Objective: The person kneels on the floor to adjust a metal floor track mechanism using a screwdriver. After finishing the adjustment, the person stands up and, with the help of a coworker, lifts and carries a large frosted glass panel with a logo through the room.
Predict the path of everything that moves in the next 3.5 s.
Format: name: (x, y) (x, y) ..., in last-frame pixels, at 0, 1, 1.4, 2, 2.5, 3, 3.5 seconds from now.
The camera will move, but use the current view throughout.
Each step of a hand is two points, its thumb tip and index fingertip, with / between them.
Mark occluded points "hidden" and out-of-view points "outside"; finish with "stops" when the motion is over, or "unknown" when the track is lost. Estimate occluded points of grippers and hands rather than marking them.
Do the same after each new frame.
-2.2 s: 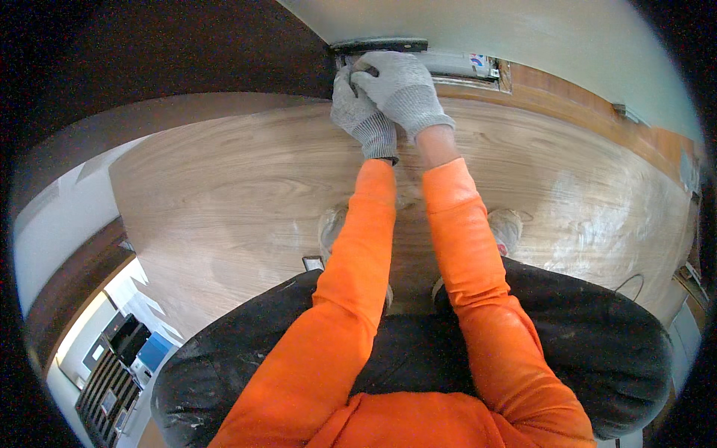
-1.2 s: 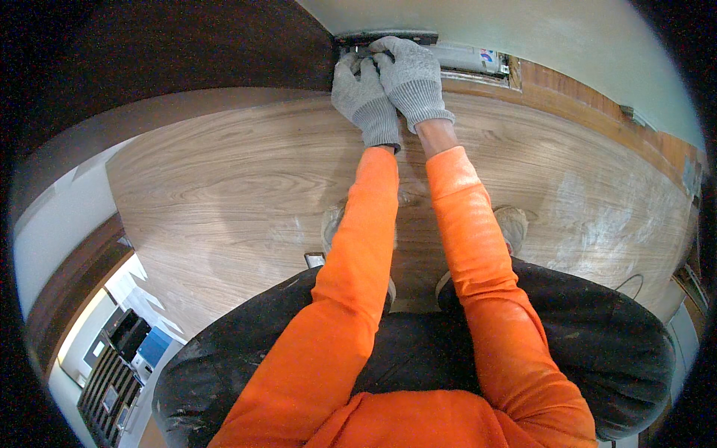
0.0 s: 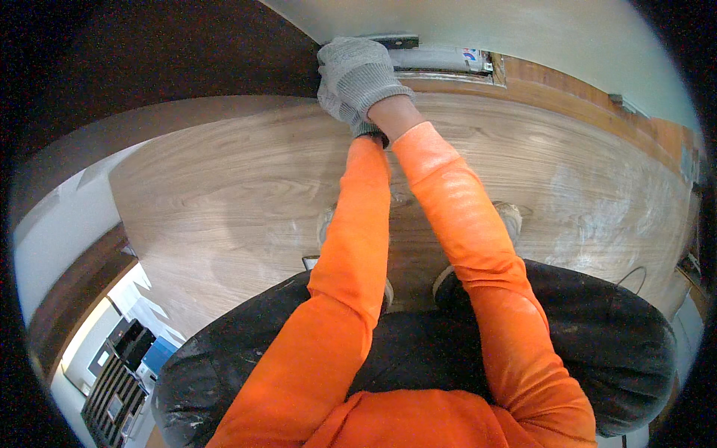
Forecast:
left hand: (359, 60)/(347, 66) (348, 70)/(338, 64) (346, 68)/(340, 63) (355, 59)/(348, 64) (357, 56)/(351, 70) (360, 70)/(354, 68) (349, 71)/(339, 63)
right hand: (321, 71)/(330, 64) (371, 61)/(368, 57) (369, 61)/(366, 57) (344, 55)/(343, 49) (343, 55)/(348, 46) (356, 72)/(362, 64) (368, 62)/(365, 58)

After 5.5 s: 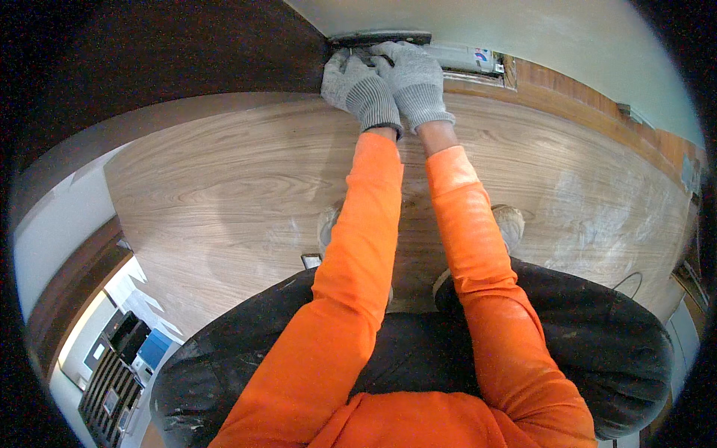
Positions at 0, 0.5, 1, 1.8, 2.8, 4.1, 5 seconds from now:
left hand: (354, 53)/(350, 51) (355, 56)/(351, 48) (360, 52)/(361, 53) (361, 62)/(353, 59) (355, 64)/(350, 59) (367, 64)/(358, 62) (361, 64)/(348, 54)
right hand: (374, 60)/(378, 53) (376, 62)/(382, 54) (375, 58)/(382, 50) (333, 58)/(340, 43) (376, 58)/(375, 50) (363, 63)/(367, 53) (379, 57)/(374, 52)

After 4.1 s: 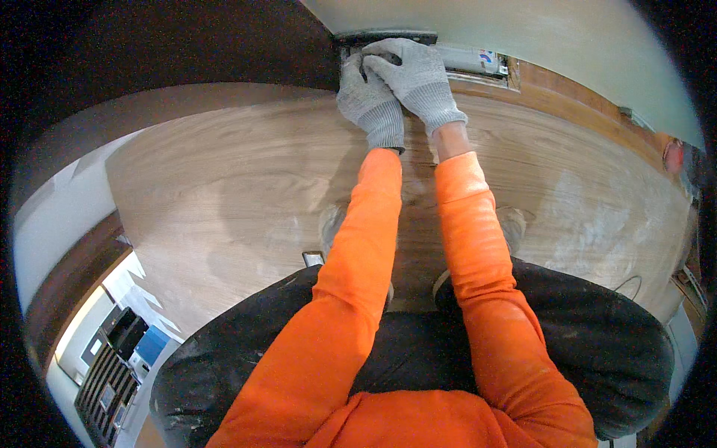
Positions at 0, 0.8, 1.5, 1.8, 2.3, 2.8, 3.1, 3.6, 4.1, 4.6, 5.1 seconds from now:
left hand: (371, 62)/(362, 60) (365, 61)/(352, 52) (369, 63)/(356, 54) (360, 59)/(356, 52) (359, 56)/(357, 49) (363, 50)/(356, 45) (363, 49)/(360, 60) (375, 62)/(374, 63) (362, 58)/(355, 53) stops
right hand: (368, 60)/(372, 51) (384, 55)/(379, 50) (386, 53)/(380, 49) (386, 54)/(382, 48) (384, 55)/(383, 46) (368, 49)/(371, 39) (349, 51)/(349, 41) (365, 61)/(370, 53) (385, 58)/(384, 50) (380, 56)/(383, 51) (378, 53)/(381, 46)

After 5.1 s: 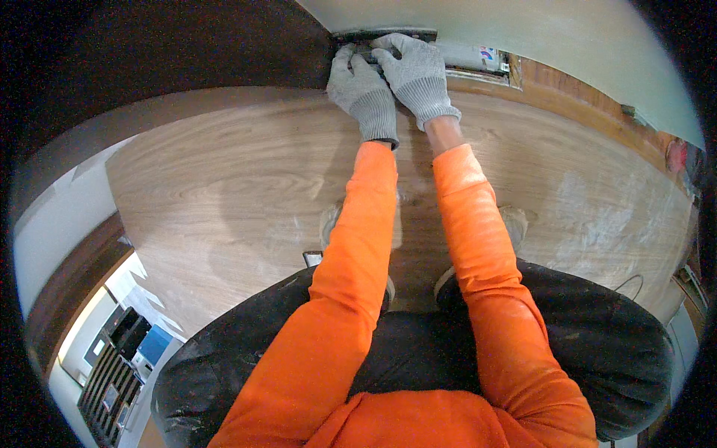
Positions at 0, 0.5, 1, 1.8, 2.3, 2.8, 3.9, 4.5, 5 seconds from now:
left hand: (356, 56)/(354, 49) (354, 49)/(360, 64) (367, 60)/(357, 53) (359, 59)/(353, 53) (363, 54)/(356, 52) (356, 50)/(358, 66) (383, 67)/(367, 61) (365, 62)/(355, 55) (358, 61)/(352, 57)
right hand: (376, 51)/(379, 44) (370, 41)/(376, 33) (373, 57)/(375, 51) (377, 54)/(377, 49) (377, 50)/(377, 44) (372, 42)/(375, 36) (368, 77)/(378, 59) (379, 60)/(375, 55) (379, 57)/(375, 50)

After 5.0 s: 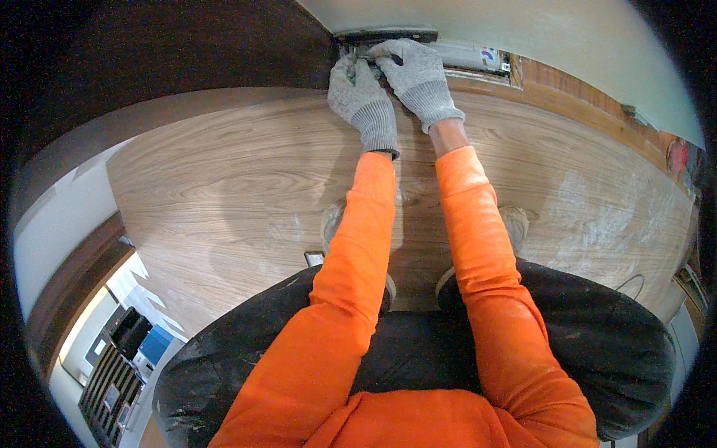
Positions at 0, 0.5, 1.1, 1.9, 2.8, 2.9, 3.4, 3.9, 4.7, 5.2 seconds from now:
small metal wrench: (364, 58) (366, 57) (370, 51) (367, 57) hidden hidden hidden hidden (406, 52) (405, 52)
left hand: (359, 61)/(352, 57) (365, 58)/(355, 54) (368, 57)/(361, 53) (364, 61)/(359, 54) (346, 50)/(353, 62) (348, 48)/(355, 62) (348, 48)/(349, 60) (400, 63)/(392, 56) (390, 48)/(392, 46) (391, 46)/(391, 42)
right hand: (380, 56)/(376, 49) (383, 54)/(377, 49) (380, 50)/(378, 44) (374, 57)/(381, 49) (384, 47)/(385, 43) (380, 49)/(381, 49) (389, 52)/(392, 49) (404, 62)/(406, 55) (419, 53)/(420, 47) (419, 51)/(421, 47)

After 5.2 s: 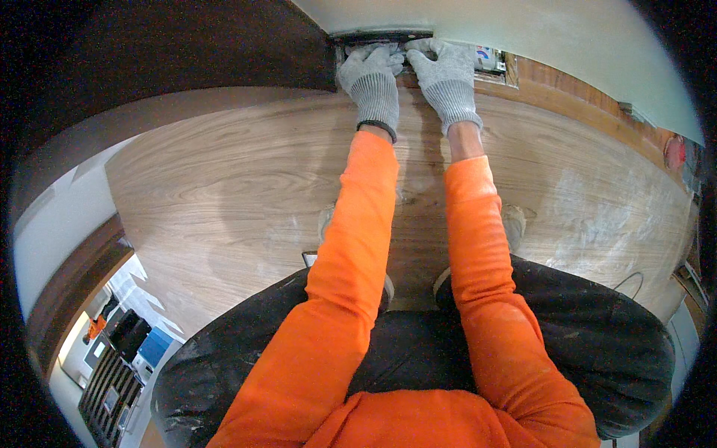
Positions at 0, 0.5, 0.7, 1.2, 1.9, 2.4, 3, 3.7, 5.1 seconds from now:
small metal wrench: (400, 52) (401, 52) (403, 52) (401, 51) hidden hidden (395, 52) (398, 52) (376, 44)
left hand: (385, 46)/(386, 42) (388, 46)/(388, 44) (390, 47)/(388, 44) (392, 47)/(384, 44) (369, 51)/(373, 58) (392, 64)/(385, 55) (384, 47)/(386, 46) (383, 43)/(387, 43) (390, 47)/(392, 48)
right hand: (413, 51)/(416, 47) (413, 51)/(420, 46) (414, 50)/(420, 45) (414, 47)/(422, 44) (405, 45)/(409, 37) (401, 56)/(405, 51) (404, 52)/(406, 47) (406, 51)/(411, 47) (389, 41)/(398, 38)

